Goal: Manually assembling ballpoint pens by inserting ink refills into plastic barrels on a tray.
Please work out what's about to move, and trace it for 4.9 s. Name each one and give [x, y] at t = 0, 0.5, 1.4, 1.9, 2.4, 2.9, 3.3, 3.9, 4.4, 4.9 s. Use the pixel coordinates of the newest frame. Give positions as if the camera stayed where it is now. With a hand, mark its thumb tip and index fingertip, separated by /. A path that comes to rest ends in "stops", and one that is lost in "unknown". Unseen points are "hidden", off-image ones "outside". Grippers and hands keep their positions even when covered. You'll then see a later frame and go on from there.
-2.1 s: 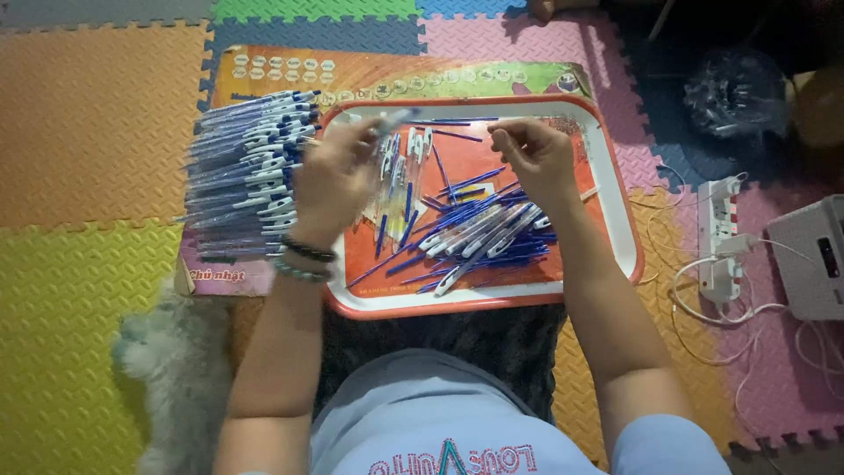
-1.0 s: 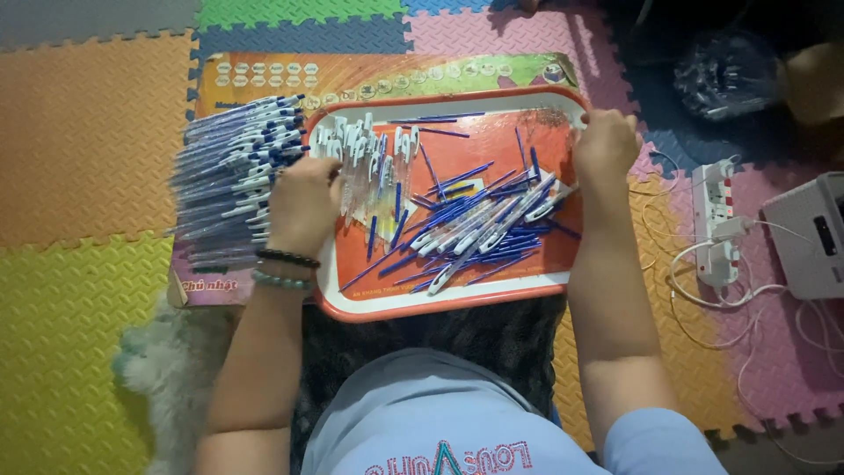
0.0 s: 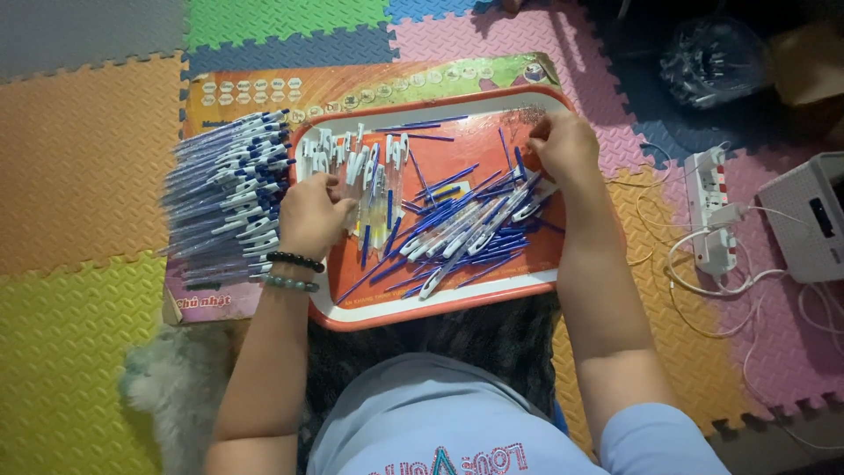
clear pen barrel with white clip: [353, 181] [421, 175] [420, 178] [422, 180] [402, 160] [422, 178] [426, 182] [423, 178] [424, 178] [418, 174]
blue ink refill: [421, 177] hidden hidden hidden hidden [477, 116] [475, 117] hidden hidden hidden
left hand: [350, 205]/[335, 187] [424, 199]/[416, 163] [418, 203]/[418, 166] [416, 206]/[419, 171] [406, 189]/[398, 155] [417, 204]/[419, 173] [419, 210]/[422, 175] [418, 203]/[419, 168] stops
right hand: [531, 144]/[532, 135] [467, 127]/[475, 110] [443, 145]/[435, 140] [440, 146]/[436, 146] [428, 185]/[429, 187] [478, 113]/[510, 69] [478, 113]/[507, 78] [442, 140]/[440, 133] [446, 136]/[438, 138] [457, 128]/[452, 121]

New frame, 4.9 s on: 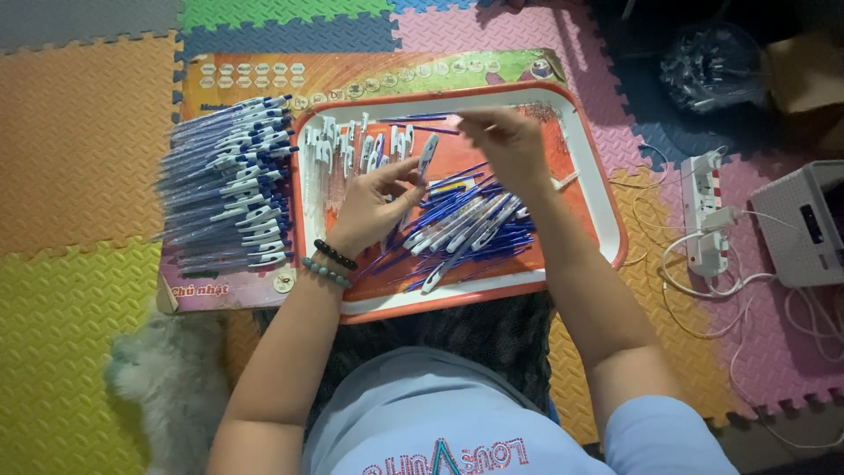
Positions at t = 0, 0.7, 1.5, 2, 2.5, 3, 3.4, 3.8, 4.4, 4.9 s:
clear pen barrel with white clip: [423, 166] [416, 162] [411, 159] [408, 155] [409, 156] [428, 174] [429, 175] [431, 175] [433, 175] [425, 172]
blue pen plunger: hidden hidden [454, 143] [422, 173] [428, 164] [459, 129] [457, 133] [455, 134] [454, 148] [451, 145]
left hand: [422, 190]/[421, 156] [417, 180]/[414, 151] [415, 179]/[412, 152] [413, 177]/[403, 151] [417, 178]/[405, 152] [422, 197]/[426, 168] [423, 196]/[428, 168] [424, 192]/[429, 169] [425, 194]/[431, 173] [418, 186]/[424, 167]
right hand: [464, 122]/[459, 114] [521, 130]/[528, 130] [463, 139]/[459, 136] [426, 177]/[429, 167] [435, 162]/[436, 153] [467, 120]/[470, 104] [459, 129]/[464, 109] [460, 132]/[458, 114] [457, 138]/[464, 127] [457, 145]/[454, 143]

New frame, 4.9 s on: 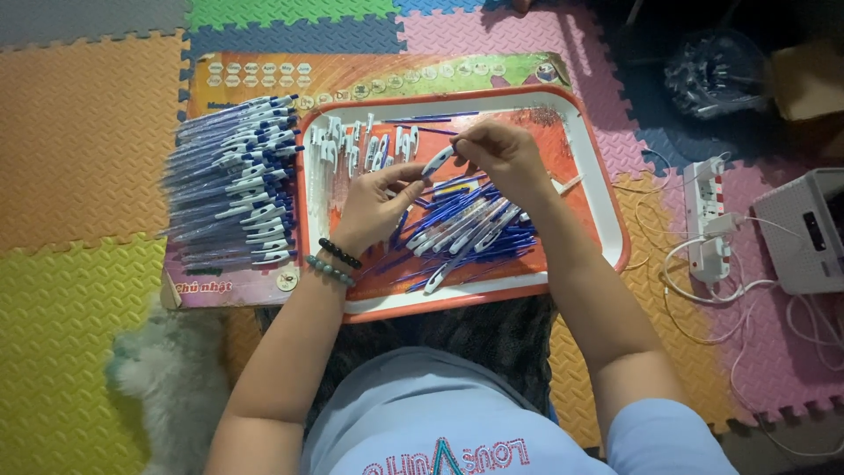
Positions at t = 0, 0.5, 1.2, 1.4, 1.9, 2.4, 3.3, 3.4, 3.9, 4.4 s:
clear pen barrel with white clip: [430, 170] [429, 171] [434, 170] [435, 170] [339, 129] [219, 165] hidden hidden hidden hidden
left hand: [423, 184]/[429, 166] [421, 183]/[425, 166] [424, 186]/[430, 169] [425, 187]/[432, 173] [325, 156]/[334, 128] [204, 197]/[215, 169] [215, 181]/[222, 158] [249, 167]/[254, 149] [379, 191]/[369, 186] [379, 176]/[376, 162]
right hand: [462, 144]/[459, 142] [454, 143]/[455, 152] [460, 146]/[459, 150] [463, 147]/[458, 145] [479, 128]/[473, 121] [488, 113]/[482, 116] [559, 139]/[572, 141] [558, 140]/[570, 143] [563, 140]/[571, 140] [533, 124]/[541, 109]

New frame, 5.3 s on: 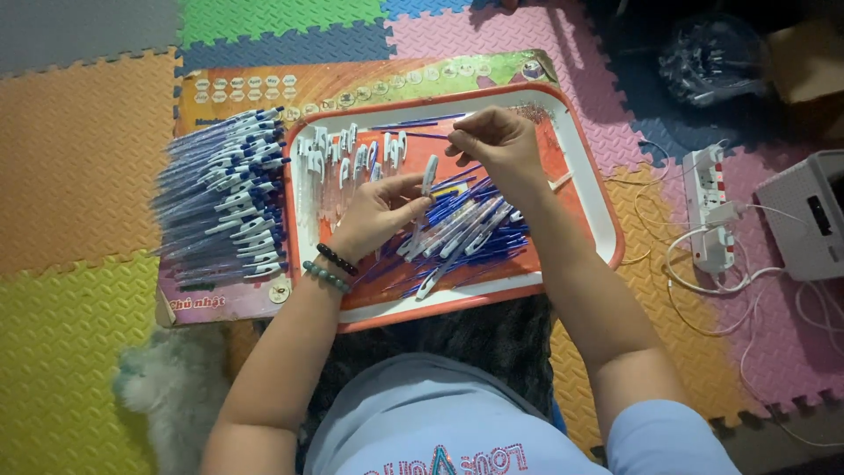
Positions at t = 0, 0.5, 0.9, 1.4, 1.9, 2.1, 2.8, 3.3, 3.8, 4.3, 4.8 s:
clear pen barrel with white clip: [427, 187] [429, 185] [428, 184] [418, 177] [428, 187] [430, 189] [426, 182] [395, 155] [397, 165] [401, 179] [416, 185]
blue ink refill: hidden hidden hidden [497, 151] [482, 111] [478, 112] hidden hidden hidden hidden hidden
blue pen plunger: hidden hidden hidden hidden hidden hidden hidden [422, 199] [430, 169] [451, 143] [457, 135]
left hand: [428, 204]/[428, 178] [428, 203]/[431, 177] [426, 199]/[428, 172] [420, 193]/[422, 165] [426, 207]/[430, 176] [428, 209]/[431, 176] [426, 196]/[428, 165] [398, 173]/[392, 138] [405, 185]/[381, 123] [408, 192]/[388, 139] [418, 197]/[413, 160]
right hand: [455, 135]/[458, 130] [443, 146]/[447, 142] [448, 140]/[448, 136] [500, 158]/[504, 154] [480, 121]/[509, 66] [476, 120]/[504, 63] [447, 143]/[434, 127] [431, 212]/[433, 204] [436, 172]/[433, 168] [454, 143]/[454, 135] [467, 125]/[459, 124]

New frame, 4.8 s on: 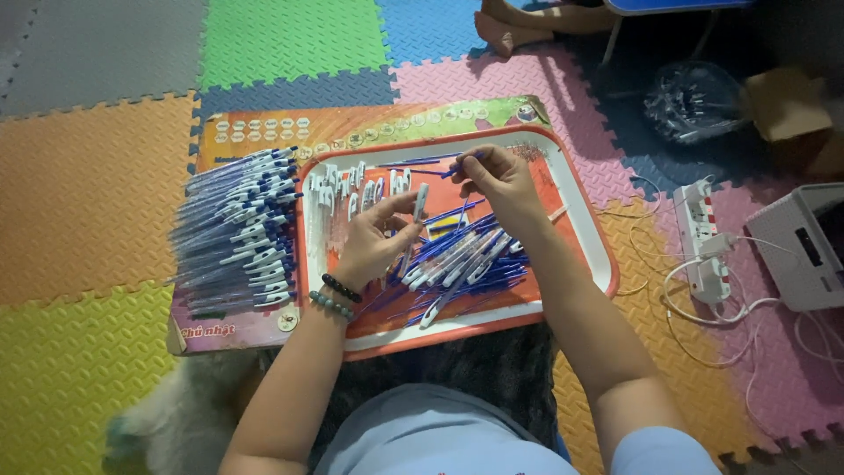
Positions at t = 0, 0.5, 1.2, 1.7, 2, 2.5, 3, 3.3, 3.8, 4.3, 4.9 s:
clear pen barrel with white clip: [418, 214] [425, 215] [424, 207] [424, 205] [423, 206] [423, 205] [425, 205] [340, 176] [233, 182] hidden hidden
blue pen plunger: [456, 168] [452, 176] [446, 179] [443, 180] [442, 181] [443, 181] [444, 180] hidden hidden hidden hidden
left hand: [420, 225]/[415, 191] [421, 229]/[424, 200] [422, 220]/[425, 199] [419, 216]/[424, 197] [419, 216]/[424, 197] [420, 217]/[421, 197] [418, 217]/[422, 198] [337, 205]/[342, 173] [230, 203]/[237, 189] [243, 192]/[233, 178] [390, 225]/[375, 220]
right hand: [466, 159]/[458, 158] [456, 168]/[451, 166] [453, 170]/[445, 159] [447, 175]/[438, 174] [444, 178]/[438, 181] [444, 176]/[442, 188] [447, 174]/[445, 181] [469, 155]/[463, 157] [495, 143]/[487, 150] [524, 162]/[522, 156] [515, 168]/[512, 156]

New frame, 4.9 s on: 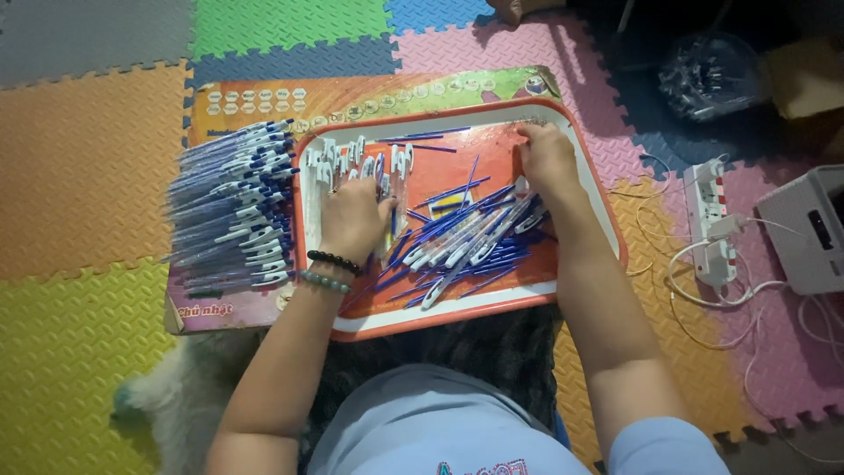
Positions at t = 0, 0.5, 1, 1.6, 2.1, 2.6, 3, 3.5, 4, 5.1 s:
clear pen barrel with white clip: [384, 191] [417, 179] [428, 186] [432, 191] [431, 189] [427, 185] [427, 183] [431, 193] [436, 200] [438, 200]
blue ink refill: [470, 181] [470, 181] [470, 181] [470, 181] [470, 181] [470, 181] [472, 183] [479, 153] [487, 129] [480, 133]
left hand: [390, 203]/[375, 198] [415, 179]/[415, 164] [422, 196]/[427, 165] [420, 201]/[431, 169] [418, 201]/[432, 169] [416, 195]/[429, 163] [419, 194]/[426, 158] [427, 205]/[436, 173] [432, 216]/[443, 185] [435, 215]/[445, 184]
right hand: [522, 146]/[519, 133] [486, 137]/[492, 132] [459, 141]/[463, 137] [448, 152]/[454, 147] [449, 152]/[455, 147] [456, 150]/[457, 147] [471, 170]/[479, 144] [482, 140]/[476, 123] [497, 121]/[525, 74] [494, 121]/[513, 87]

